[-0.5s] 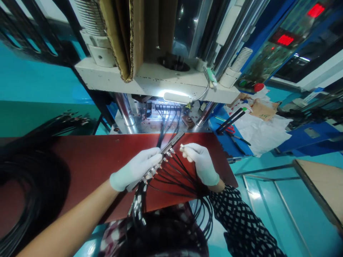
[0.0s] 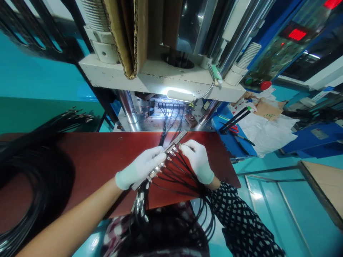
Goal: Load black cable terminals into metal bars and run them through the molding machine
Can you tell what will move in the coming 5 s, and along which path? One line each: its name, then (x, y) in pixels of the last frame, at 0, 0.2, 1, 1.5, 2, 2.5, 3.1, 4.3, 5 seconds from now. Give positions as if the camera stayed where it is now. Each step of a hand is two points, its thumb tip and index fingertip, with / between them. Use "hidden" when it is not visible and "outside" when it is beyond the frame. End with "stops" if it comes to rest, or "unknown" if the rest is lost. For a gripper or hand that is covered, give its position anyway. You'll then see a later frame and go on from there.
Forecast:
right hand: (181, 146)/(182, 152) (181, 146)/(183, 153) (182, 146)/(184, 154) (182, 147)/(185, 154) (181, 147)/(184, 155) (185, 150)/(184, 154) (178, 167)/(179, 169) (164, 170)/(167, 170) (159, 175)/(164, 179)

